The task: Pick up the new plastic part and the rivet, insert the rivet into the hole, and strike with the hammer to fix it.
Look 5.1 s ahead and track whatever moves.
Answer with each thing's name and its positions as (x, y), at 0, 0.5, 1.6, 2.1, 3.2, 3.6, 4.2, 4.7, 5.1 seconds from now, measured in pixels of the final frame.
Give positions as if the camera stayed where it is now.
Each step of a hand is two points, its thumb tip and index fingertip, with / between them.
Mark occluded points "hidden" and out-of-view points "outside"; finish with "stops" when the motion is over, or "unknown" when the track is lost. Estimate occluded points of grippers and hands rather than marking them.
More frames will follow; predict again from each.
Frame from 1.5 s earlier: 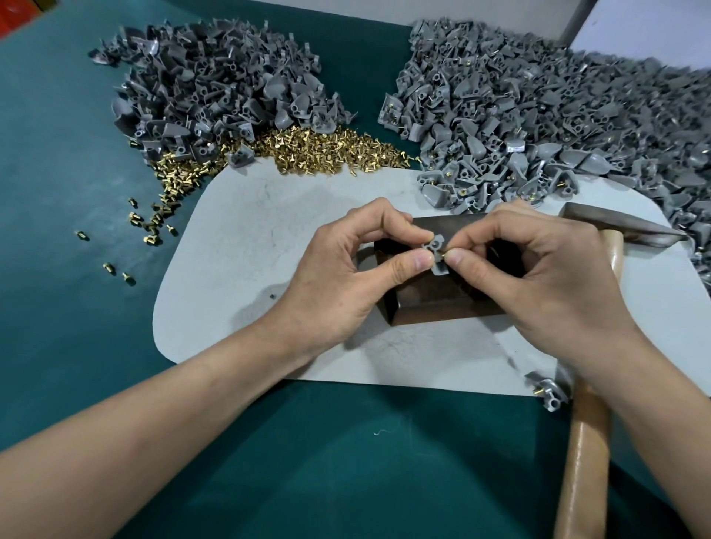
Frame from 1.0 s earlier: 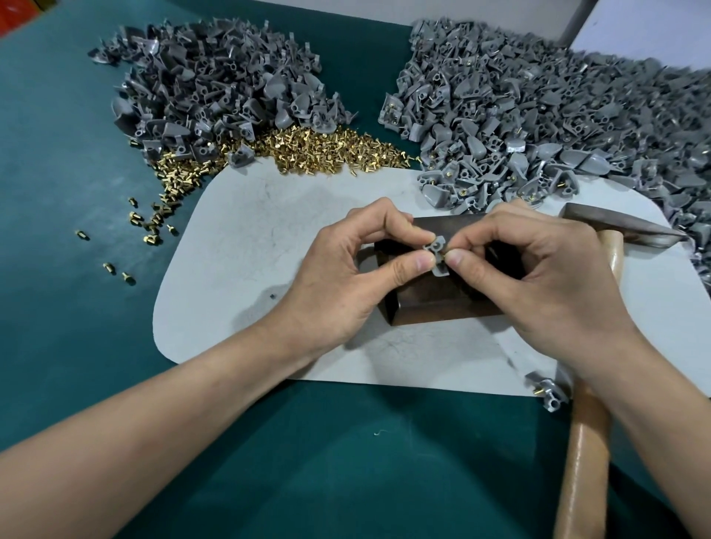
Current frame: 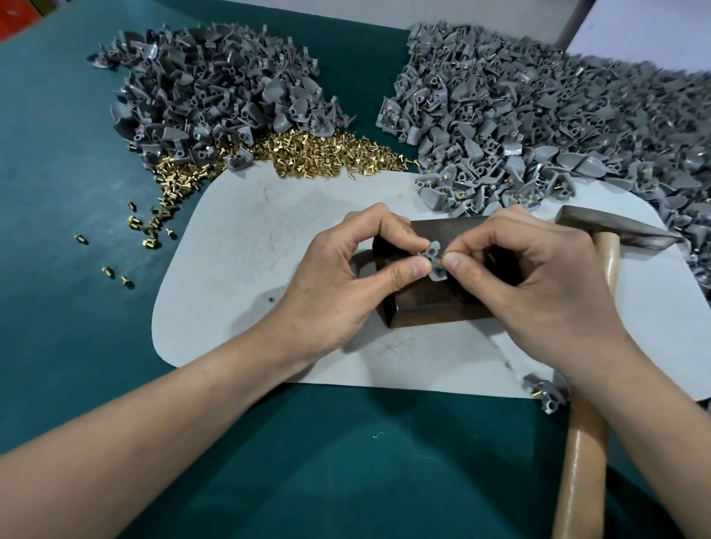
left hand: (430, 268)/(428, 253) (429, 267)/(425, 252) (430, 268)/(426, 252) (431, 271)/(427, 254) (425, 265)/(430, 243) (426, 264)/(426, 256) (426, 262)/(424, 253) (426, 254)/(428, 247) (431, 251)/(427, 252)
right hand: (441, 257)/(442, 261) (440, 255)/(444, 261) (441, 257)/(447, 265) (439, 259)/(443, 266) (511, 210)/(507, 213) (534, 200)/(538, 202) (436, 259)/(436, 254) stops

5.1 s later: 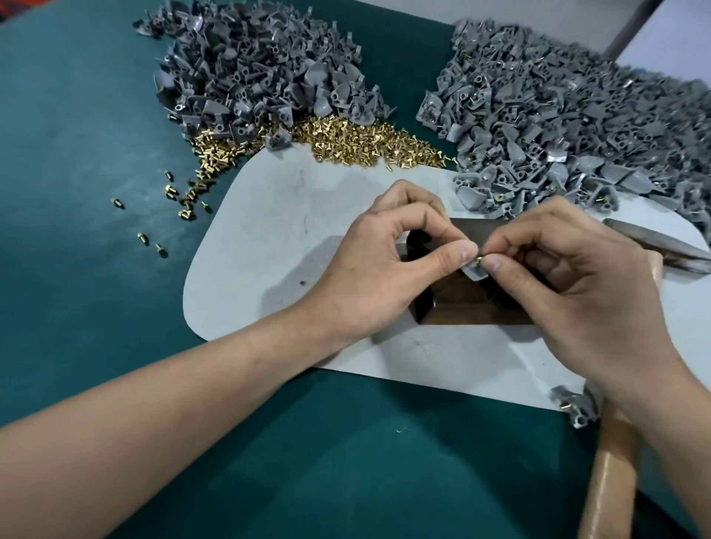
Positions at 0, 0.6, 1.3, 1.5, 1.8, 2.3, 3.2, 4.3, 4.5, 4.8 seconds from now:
left hand: (473, 250)/(469, 250) (479, 243)/(472, 247) (488, 244)/(480, 247) (487, 245)/(480, 248) (489, 243)/(482, 249) (485, 243)/(481, 248) stops
right hand: (478, 260)/(478, 258) (484, 257)/(490, 255) (484, 258)/(491, 254) (485, 260)/(491, 254) (491, 258)/(489, 252) (490, 259)/(487, 254) (492, 254)/(490, 251) (483, 259)/(488, 260) stops

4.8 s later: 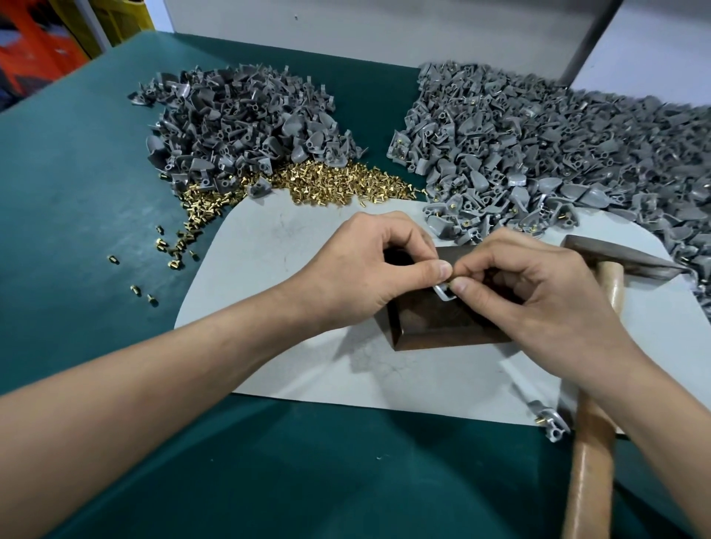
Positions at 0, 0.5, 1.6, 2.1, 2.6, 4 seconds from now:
wooden-handled hammer: (595, 411) (595, 411) (599, 406) outside (625, 403) (635, 395)
left hand: (446, 275)/(437, 279) (442, 277)/(430, 283) (435, 292)/(434, 290) (441, 292)/(436, 290) stops
right hand: (448, 285)/(445, 289) (457, 276)/(449, 281) (551, 336)/(619, 391) (689, 328)/(636, 328) (565, 392)/(540, 281) (565, 378)/(537, 266)

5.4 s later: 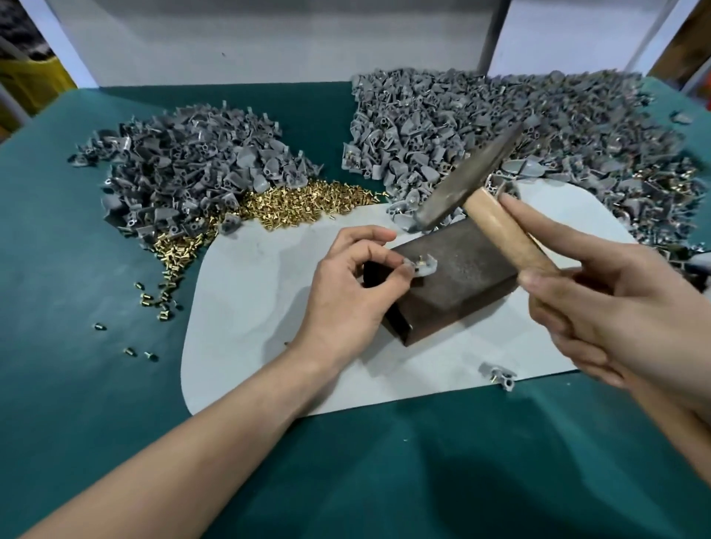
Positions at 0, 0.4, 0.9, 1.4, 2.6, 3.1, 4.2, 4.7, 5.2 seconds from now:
gray plastic part: (423, 266) (411, 249) (413, 252) (413, 252) (415, 249) (515, 219) (426, 252) stops
small brass rivet: (421, 263) (411, 248) (413, 250) hidden (414, 248) hidden (425, 254) stops
wooden-handled hammer: (567, 298) (610, 249) (582, 280) (580, 275) (584, 278) (574, 292) (599, 273) (582, 283) (611, 242)
left hand: (412, 267)/(412, 269) (401, 255)/(403, 248) (401, 255)/(404, 249) (401, 258)/(404, 251) (404, 252)/(407, 249) (519, 230)/(527, 246) (412, 262)/(415, 249) (416, 258)/(417, 251) (417, 263)/(412, 260)
right hand: (515, 277)/(495, 194) (529, 241)/(499, 147) (508, 275)/(467, 196) (485, 280)/(440, 204) (527, 229)/(522, 152) (557, 250)/(493, 200) (555, 282)/(507, 180) (520, 298)/(483, 201) (544, 266)/(490, 170)

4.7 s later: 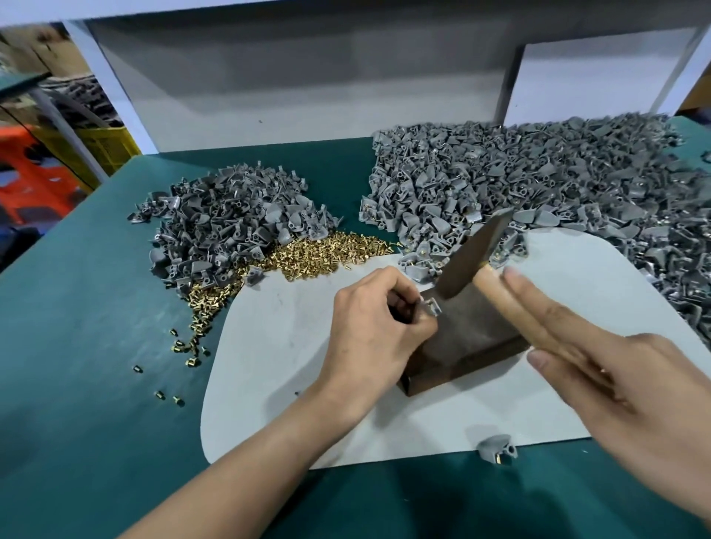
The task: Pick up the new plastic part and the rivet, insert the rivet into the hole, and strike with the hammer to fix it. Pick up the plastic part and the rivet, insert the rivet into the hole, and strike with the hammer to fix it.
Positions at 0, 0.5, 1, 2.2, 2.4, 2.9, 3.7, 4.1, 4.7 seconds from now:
gray plastic part: (431, 308) (428, 309) (422, 314) (389, 276) (417, 233) hidden hidden hidden hidden
wooden-handled hammer: (567, 356) (576, 326) (535, 375) (607, 349) (608, 364) (584, 355) (551, 295) stops
gray plastic part: hidden hidden hidden hidden hidden hidden (275, 185) (334, 212) (390, 249)
left hand: (423, 311)/(422, 305) (422, 318)/(417, 315) (421, 318)/(417, 316) (381, 281)/(377, 281) (411, 228)/(411, 219) (405, 164)/(398, 133) (283, 191)/(287, 186) (332, 226)/(335, 208) (381, 257)/(402, 242)
right hand: (516, 361)/(471, 270) (523, 340)/(470, 248) (504, 376)/(450, 281) (548, 321)/(524, 256) (556, 322)/(546, 278) (566, 320)/(563, 280) (350, 251)/(340, 252) (345, 248)/(337, 252) (365, 253)/(366, 264)

